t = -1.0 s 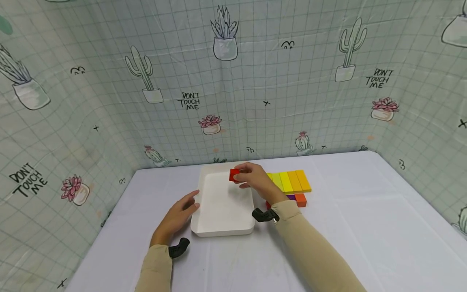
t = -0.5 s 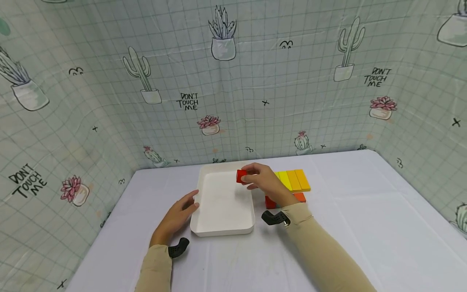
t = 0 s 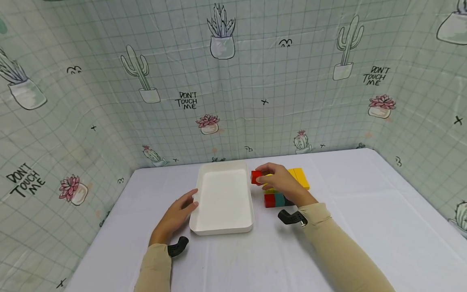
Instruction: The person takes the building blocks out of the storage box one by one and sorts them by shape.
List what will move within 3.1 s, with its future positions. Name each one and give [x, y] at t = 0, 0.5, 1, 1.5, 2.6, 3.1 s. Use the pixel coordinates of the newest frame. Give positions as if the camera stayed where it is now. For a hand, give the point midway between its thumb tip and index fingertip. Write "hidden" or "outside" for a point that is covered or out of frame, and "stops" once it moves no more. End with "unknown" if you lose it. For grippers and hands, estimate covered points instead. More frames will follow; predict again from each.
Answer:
red cube block: [256, 177] [274, 177] [290, 178] [301, 182] [308, 196] [308, 197]
right hand: [257, 174] [276, 175] [290, 176] [301, 180] [308, 192] [307, 195]

